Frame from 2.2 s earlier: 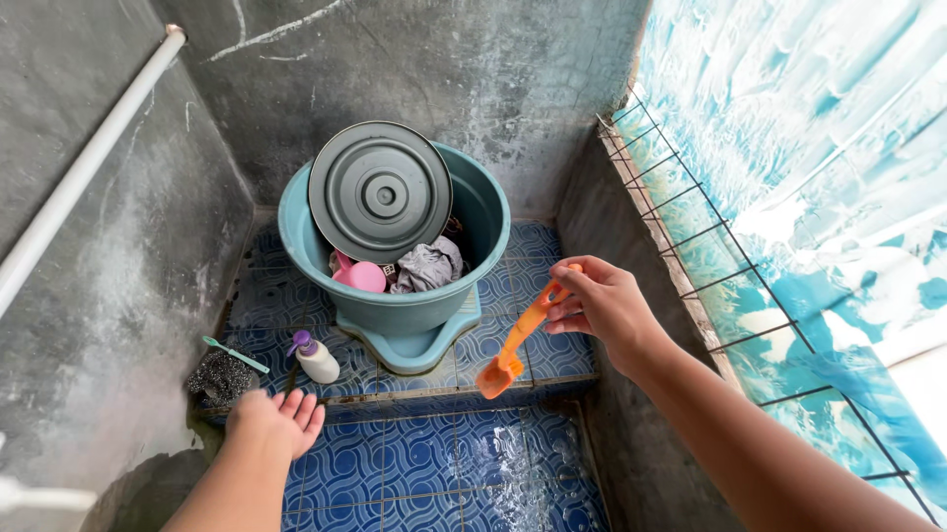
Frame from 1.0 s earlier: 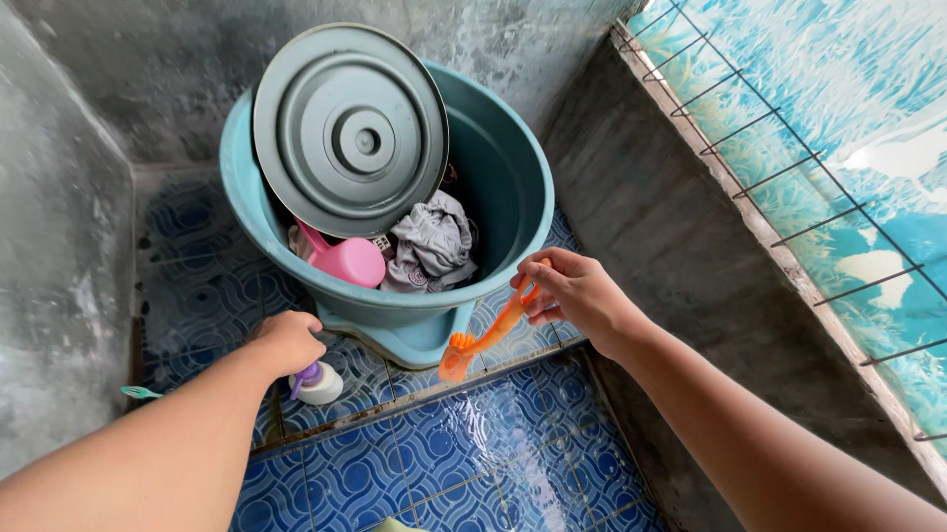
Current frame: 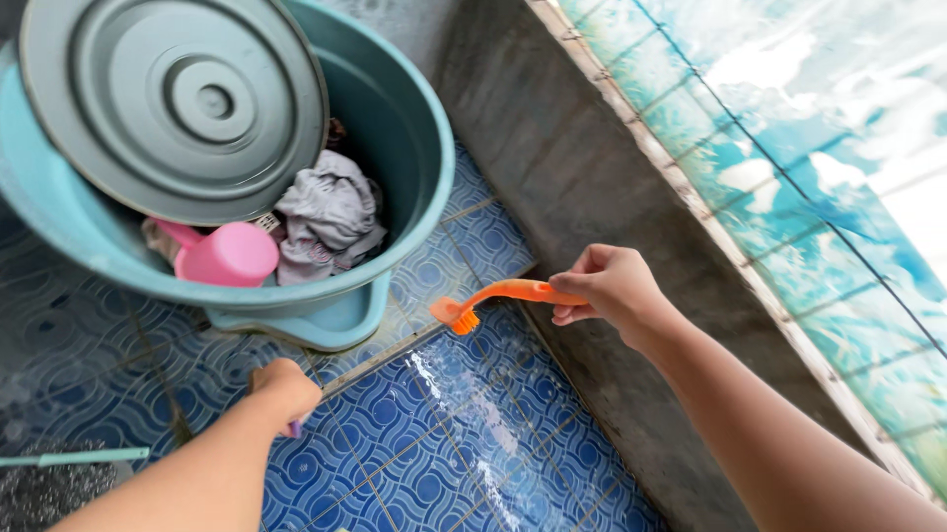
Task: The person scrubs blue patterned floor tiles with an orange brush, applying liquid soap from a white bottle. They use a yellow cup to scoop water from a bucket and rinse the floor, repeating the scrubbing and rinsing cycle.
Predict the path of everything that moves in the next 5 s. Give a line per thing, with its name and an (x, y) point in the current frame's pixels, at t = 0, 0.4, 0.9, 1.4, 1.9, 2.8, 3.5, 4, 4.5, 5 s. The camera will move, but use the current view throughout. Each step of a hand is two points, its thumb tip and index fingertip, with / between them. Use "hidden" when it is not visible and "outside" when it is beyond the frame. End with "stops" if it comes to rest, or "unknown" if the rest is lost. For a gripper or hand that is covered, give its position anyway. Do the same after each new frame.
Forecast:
orange long-handled scrub brush: (518, 288) (661, 355) (836, 475) (863, 456) (686, 397) (543, 427) (514, 430) (507, 430) (541, 420) (549, 376)
white soap bottle with purple pump: (293, 424) (439, 381) (605, 399) (641, 415) (532, 337) (483, 392) (469, 388) (468, 389) (481, 377) (488, 299)
left hand: (302, 401)/(299, 409) (446, 384)/(446, 380) (626, 374)/(617, 366) (668, 377)/(654, 373) (551, 306)/(547, 304) (503, 365)/(502, 366) (487, 359)/(480, 355) (483, 365)/(478, 360) (494, 350)/(491, 351) (481, 264)/(483, 256)
right hand: (554, 277)/(569, 280) (715, 378)/(690, 356) (903, 530)/(864, 488) (884, 514)/(904, 508) (701, 442)/(684, 446) (554, 455)/(542, 458) (521, 465)/(518, 467) (513, 466)/(511, 467) (536, 446)/(533, 451) (546, 406)/(546, 407)

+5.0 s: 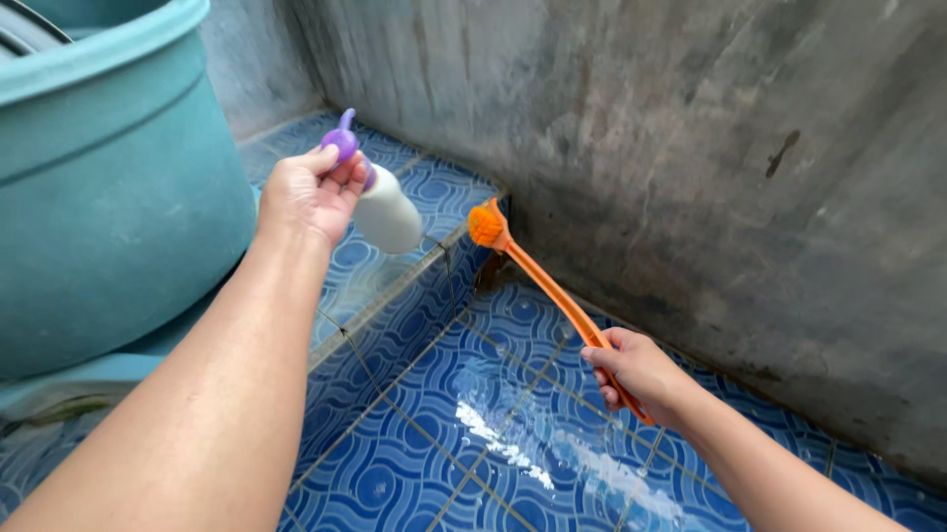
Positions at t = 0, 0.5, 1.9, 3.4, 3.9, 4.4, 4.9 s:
orange long-handled scrub brush: (562, 300) (561, 283) (695, 471) outside (745, 509) (696, 489) (562, 513)
white soap bottle with purple pump: (382, 204) (315, 241) stops
left hand: (332, 148)/(338, 140) (286, 176)/(278, 153) (434, 373)/(441, 371) (542, 445)/(528, 423) (498, 461)/(485, 433) (435, 455)/(428, 419) (333, 456)/(333, 395)
right hand: (583, 350)/(587, 355) (575, 330)/(576, 335) (687, 486)/(684, 445) outside/(690, 511) (752, 529)/(730, 483) (703, 513)/(678, 467) outside

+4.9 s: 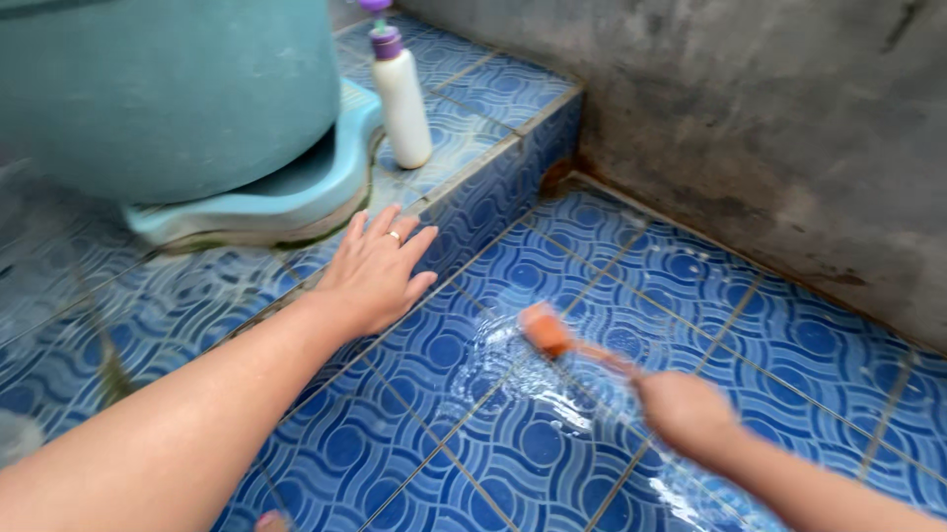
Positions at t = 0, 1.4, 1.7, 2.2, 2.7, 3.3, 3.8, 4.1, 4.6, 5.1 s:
orange long-handled scrub brush: (627, 369) (636, 308) (500, 457) (512, 422) (570, 308) (559, 309) (593, 281) (454, 398) (470, 368) (571, 275)
left hand: (432, 275)/(431, 226) (373, 322)/(371, 268) (368, 319)/(366, 265) (366, 317)/(362, 262) (357, 310)/(352, 257) (350, 312)/(344, 260) (353, 306)/(346, 256) (359, 301)/(352, 248) (348, 297)/(339, 245) (340, 307)/(332, 253)
right hand: (646, 395)/(634, 388) (633, 326)/(617, 303) (553, 468)/(504, 432) (545, 445)/(507, 420) (573, 321)/(570, 321) (562, 326)/(556, 317) (592, 297)/(578, 275) (489, 396)/(452, 374) (488, 387)/(486, 389) (579, 284)/(562, 268)

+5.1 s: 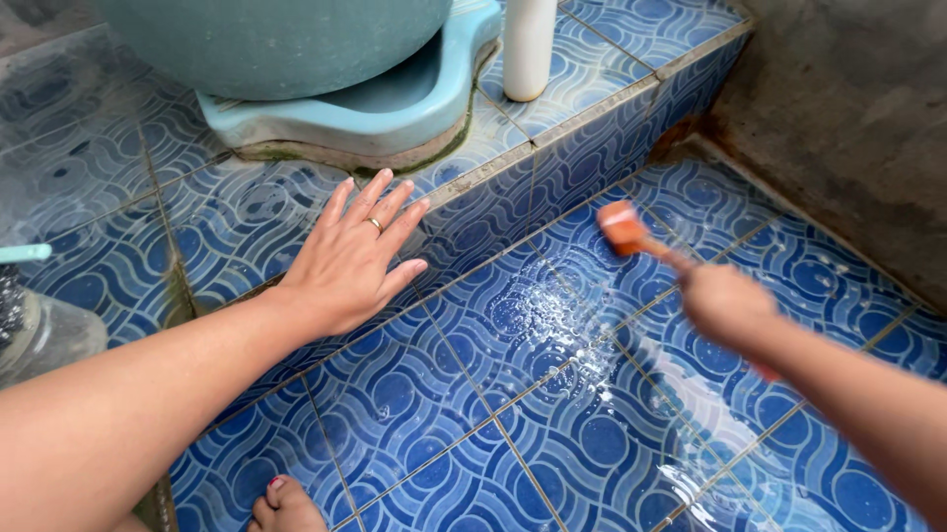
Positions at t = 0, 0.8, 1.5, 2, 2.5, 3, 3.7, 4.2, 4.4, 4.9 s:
orange long-handled scrub brush: (684, 267) (610, 408) (753, 366) (681, 394) (666, 399) (727, 357) (635, 406) (672, 377) (664, 385) (613, 370)
left hand: (421, 263)/(421, 197) (480, 277)/(488, 208) (513, 279)/(526, 211) (520, 283)/(532, 212) (516, 281)/(528, 211) (505, 280)/(517, 213) (506, 289)/(516, 223) (504, 286)/(515, 222) stops
right hand: (693, 281)/(671, 255) (657, 434)/(610, 387) (762, 385)/(738, 357) (717, 430)/(671, 374) (689, 436)/(653, 378) (731, 381)/(706, 338) (678, 440)/(644, 396) (691, 409)/(663, 370) (701, 412)/(645, 360) (659, 391)/(614, 343)

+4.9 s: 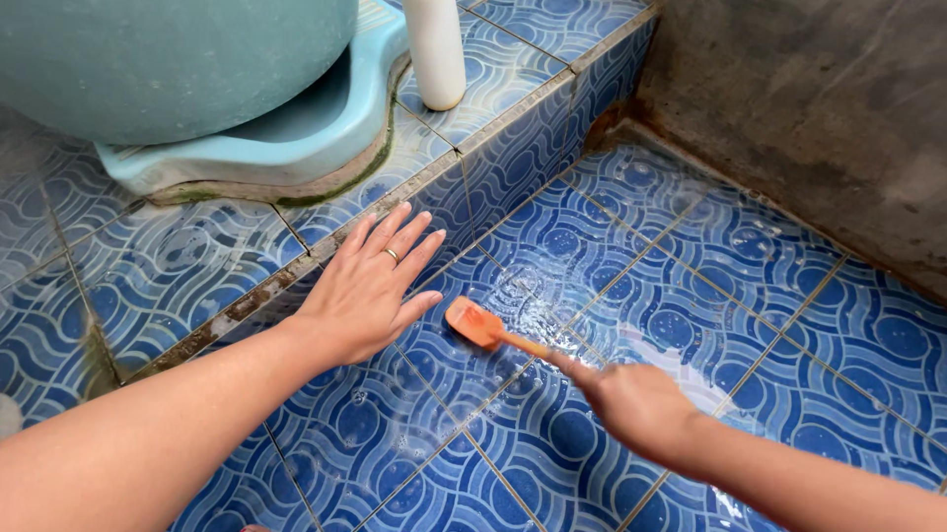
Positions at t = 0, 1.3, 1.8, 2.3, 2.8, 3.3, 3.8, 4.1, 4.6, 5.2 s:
orange long-handled scrub brush: (570, 366) (527, 349) (583, 363) (718, 319) (733, 291) (741, 286) (744, 292) (635, 380) (737, 239) (646, 67)
left hand: (437, 295)/(437, 230) (433, 290)/(435, 223) (441, 299)/(443, 231) (467, 306)/(471, 236) (478, 302)/(482, 233) (476, 305)/(480, 237) (480, 307)/(484, 240) (478, 305)/(482, 238) (483, 319)/(491, 258) outside
right hand: (615, 381)/(567, 339) (569, 362)/(517, 325) (612, 383)/(580, 357) (721, 345)/(703, 309) (735, 313)/(717, 279) (743, 308)/(721, 277) (756, 320)/(727, 278) (671, 405)/(633, 353) (735, 240)/(714, 248) (657, 91)/(635, 97)

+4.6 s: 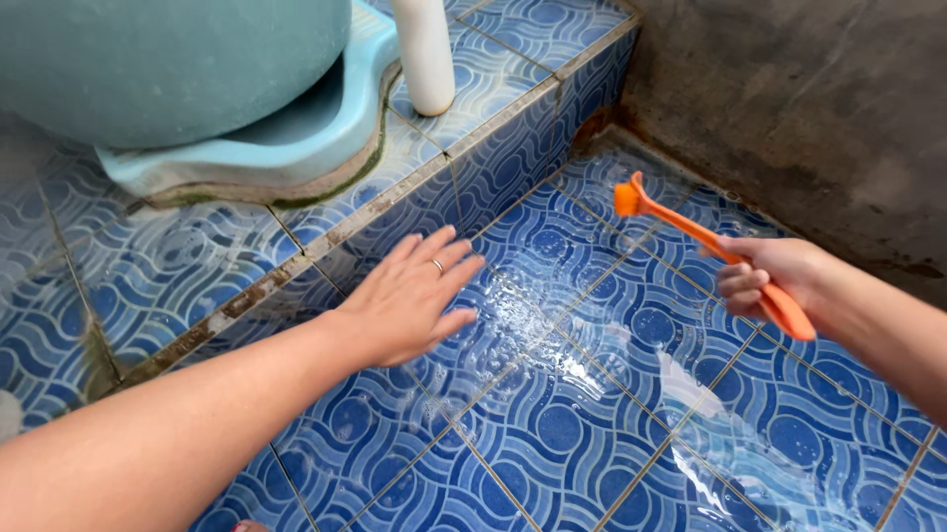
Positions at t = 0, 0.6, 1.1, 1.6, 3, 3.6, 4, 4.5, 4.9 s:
orange long-handled scrub brush: (710, 241) (617, 82) (611, 78) (588, 72) (539, 78) (545, 84) (584, 89) (631, 135) (651, 159)
white soap bottle with purple pump: (425, 47) (425, 47) (424, 37) (428, 27) (443, 47) (451, 51) (449, 51) (450, 44) (439, 45)
left hand: (469, 315)/(477, 258) (435, 9)/outside outside outside outside outside outside (464, 69)/outside (449, 49)/(467, 32)
right hand: (708, 242)/(690, 250) (627, 103)/(608, 109) (621, 96)/(599, 102) (596, 86)/(576, 94) (552, 98)/(530, 105) (553, 102)/(531, 108) (592, 103)/(568, 107) (631, 150)/(610, 149) (659, 173)/(649, 158)

